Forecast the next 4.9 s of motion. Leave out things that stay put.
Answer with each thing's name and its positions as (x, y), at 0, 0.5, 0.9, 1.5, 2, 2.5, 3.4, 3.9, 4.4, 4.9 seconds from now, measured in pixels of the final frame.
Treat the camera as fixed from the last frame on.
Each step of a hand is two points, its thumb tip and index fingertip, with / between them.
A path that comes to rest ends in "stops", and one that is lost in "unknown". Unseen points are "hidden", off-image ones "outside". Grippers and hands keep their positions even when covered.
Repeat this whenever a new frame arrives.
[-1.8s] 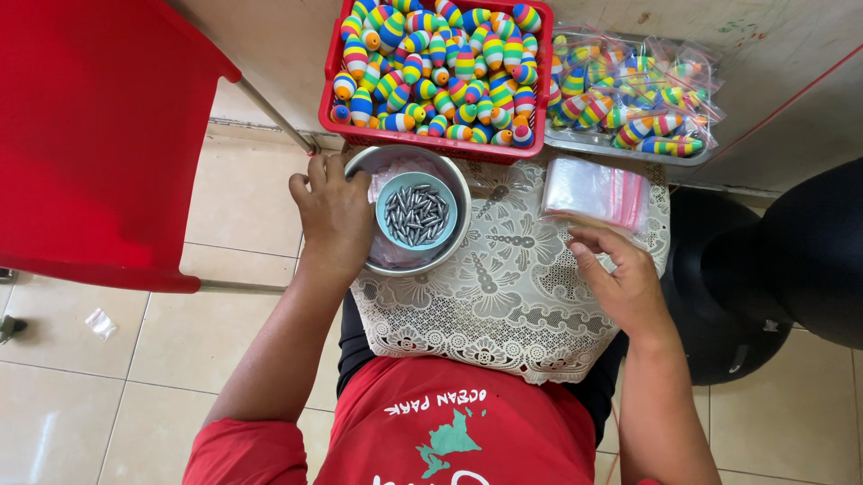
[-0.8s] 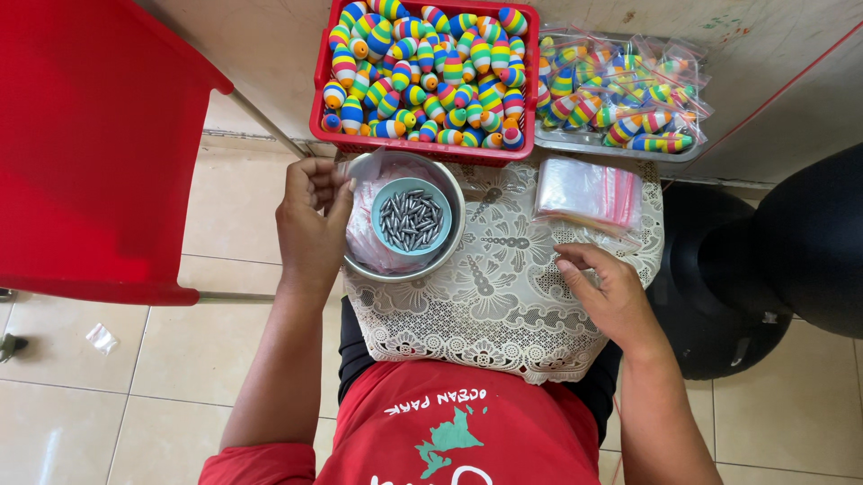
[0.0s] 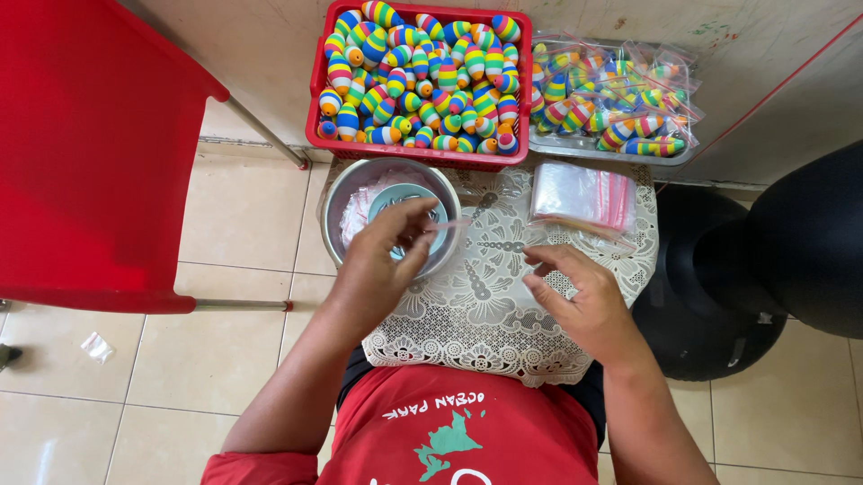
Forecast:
small clear zip bag: (445, 229) (481, 258) (480, 259) (488, 259) (493, 253) (501, 258) (498, 266) (488, 266) (476, 257) (412, 235)
left hand: (427, 238)/(437, 198) (474, 270)/(476, 226) (465, 253)/(465, 243) (502, 284)/(505, 246) (500, 275)/(499, 231) (506, 280)/(514, 243) (512, 283)/(517, 251) (505, 275)/(504, 247) (490, 273)/(490, 241) (434, 249)/(420, 217)
right hand: (527, 277)/(524, 253) (499, 257)/(494, 255) (497, 252)/(494, 251) (493, 246)/(501, 273) (521, 273)/(535, 237) (503, 271)/(493, 266) (500, 276)/(492, 272) (495, 270)/(481, 267) (483, 270)/(467, 261) (430, 161)/(420, 147)

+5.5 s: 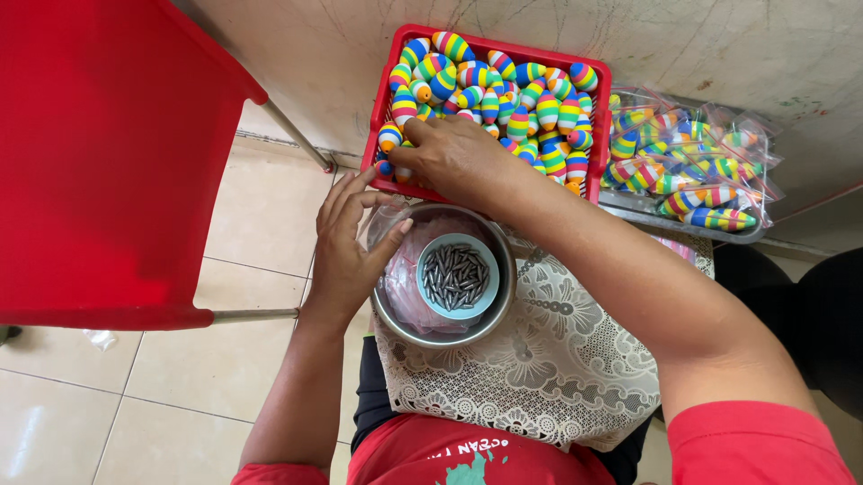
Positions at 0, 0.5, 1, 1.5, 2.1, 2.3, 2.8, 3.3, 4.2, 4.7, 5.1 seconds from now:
small clear zip bag: (387, 224) (395, 224) (460, 259) (552, 311) (561, 311) (557, 313) (559, 305) (547, 305) (559, 322) (565, 327) (566, 328)
striped float with wide blue band: hidden hidden (542, 207) (593, 299) (585, 318) (574, 321) (564, 315) (541, 312) (557, 336) (568, 338) (571, 337)
left hand: (408, 222)/(388, 202) (418, 228)/(399, 206) (486, 269)/(469, 226) (570, 324)/(570, 282) (578, 329)/(583, 289) (579, 326)/(587, 293) (579, 341)/(518, 237) (561, 324)/(549, 289) (564, 326)/(561, 312) (548, 310)/(542, 313) (534, 302)/(535, 311)
right hand: (413, 173)/(391, 157) (433, 157)/(415, 137) (539, 218)/(540, 176) (585, 307)/(604, 275) (569, 324)/(593, 296) (562, 317)/(580, 301) (592, 310)/(586, 310) (577, 331)/(569, 322) (584, 344)/(579, 346) (594, 333)/(586, 333) (601, 325)/(586, 323)

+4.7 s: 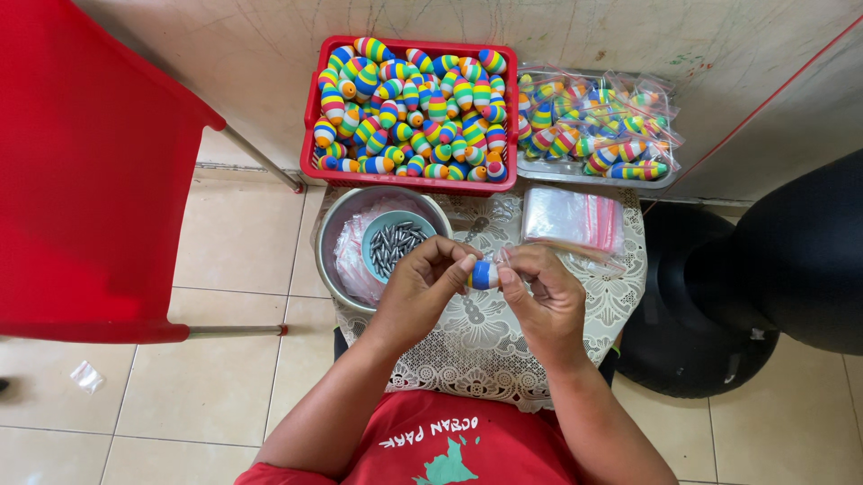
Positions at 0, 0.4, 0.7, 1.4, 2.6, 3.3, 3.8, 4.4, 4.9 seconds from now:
small clear zip bag: (485, 271) (485, 271) (482, 268) (479, 274) (474, 268) (462, 262) (472, 259) (475, 253) (470, 259)
striped float with wide blue band: (481, 275) (482, 273) (476, 277) (463, 284) (458, 279) (449, 265) (450, 261) (465, 254) (461, 259)
left hand: (471, 260)/(469, 265) (454, 252)/(460, 262) (486, 259)/(487, 255) (485, 264)/(487, 268) (481, 256)/(478, 263) (461, 241)/(458, 247) (478, 251)/(473, 253) (484, 271)/(469, 233) (480, 270)/(467, 245)
right hand: (506, 269)/(501, 271) (512, 261)/(502, 264) (488, 274)/(482, 274) (489, 276)/(489, 276) (485, 274)/(482, 279) (477, 279)/(475, 285) (487, 263)/(480, 267) (502, 254)/(494, 260) (504, 256)/(493, 263)

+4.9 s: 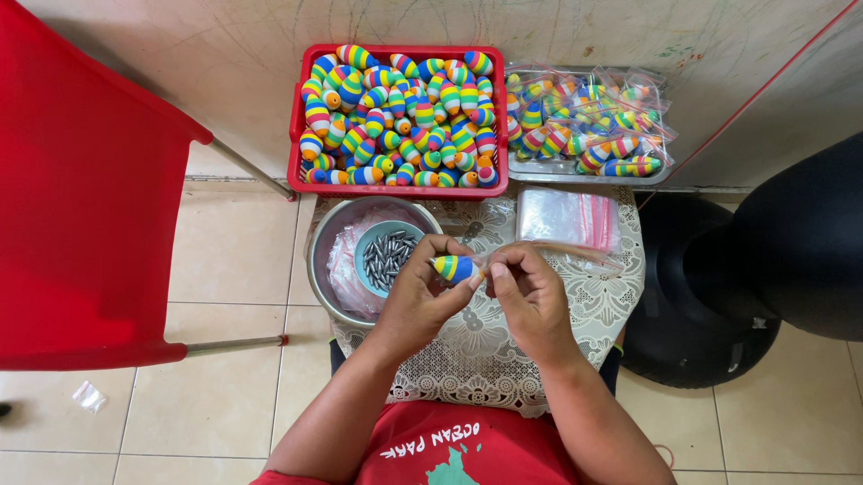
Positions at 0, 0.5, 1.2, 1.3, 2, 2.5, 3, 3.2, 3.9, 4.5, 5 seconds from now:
small clear zip bag: (465, 268) (471, 273) (500, 260) (542, 230) (599, 161) (594, 167) (591, 168) (593, 166) stops
striped float with wide blue band: (456, 268) (462, 272) (493, 260) (536, 229) (595, 161) (591, 167) (587, 169) (589, 166) stops
left hand: (476, 280)/(461, 253) (482, 290)/(471, 259) (485, 295)/(463, 241) (481, 294)/(465, 240) (478, 287)/(472, 244) (488, 283)/(488, 254) (488, 283)/(490, 257) (486, 281)/(486, 255) (470, 292)/(470, 265) (381, 250)/(376, 235) (333, 224)/(331, 226)
right hand: (499, 265)/(488, 272) (496, 265)/(487, 269) (526, 260)/(516, 253) (567, 233)/(560, 232) (612, 155)/(614, 158) (602, 161)/(602, 166) (600, 167)/(601, 162) (605, 169)/(605, 143) (540, 185)/(562, 173) (537, 198)/(536, 195) (462, 292)/(457, 297)

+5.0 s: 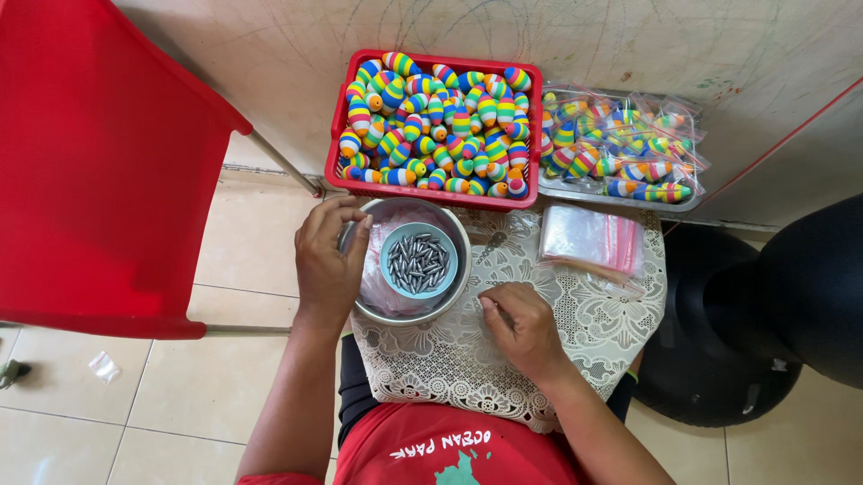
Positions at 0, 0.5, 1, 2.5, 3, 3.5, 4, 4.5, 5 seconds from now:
striped float with red band: (402, 63) (402, 63) (402, 63) (399, 64) (402, 57) (491, 115) (515, 279) stops
left hand: (366, 218)/(364, 220) (375, 203)/(373, 204) (364, 97)/(362, 90) (381, 218)/(374, 189) (392, 239)/(385, 213) (372, 246)/(370, 243) (377, 293)/(358, 276) (383, 293)/(364, 273) (382, 281)/(369, 281)
right hand: (483, 297)/(477, 302) (475, 305)/(475, 306) (473, 308)/(477, 307) (408, 66)/(397, 51) (405, 63)/(403, 51) (498, 137)/(496, 108) (517, 296)/(514, 263) (507, 293)/(508, 265) (509, 293)/(510, 264)

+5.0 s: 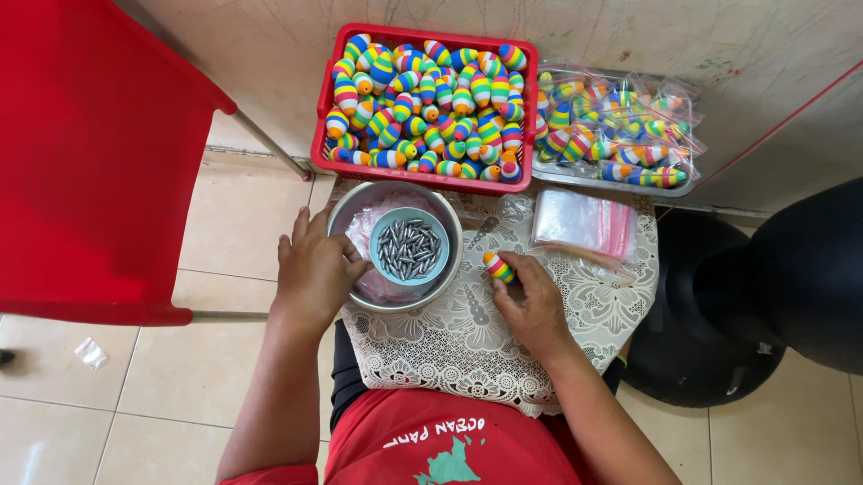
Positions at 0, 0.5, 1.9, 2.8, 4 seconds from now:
small clear zip bag: hidden (374, 208) (489, 257) (507, 271) (499, 276)
left hand: (368, 267)/(355, 267) (353, 213)/(343, 206) (470, 261)/(447, 210) (510, 292)/(510, 247) (494, 269)/(506, 240)
right hand: (498, 279)/(499, 249) (503, 277)/(506, 250) (521, 254)/(515, 260) (528, 281)/(545, 248) (500, 294)/(500, 270)

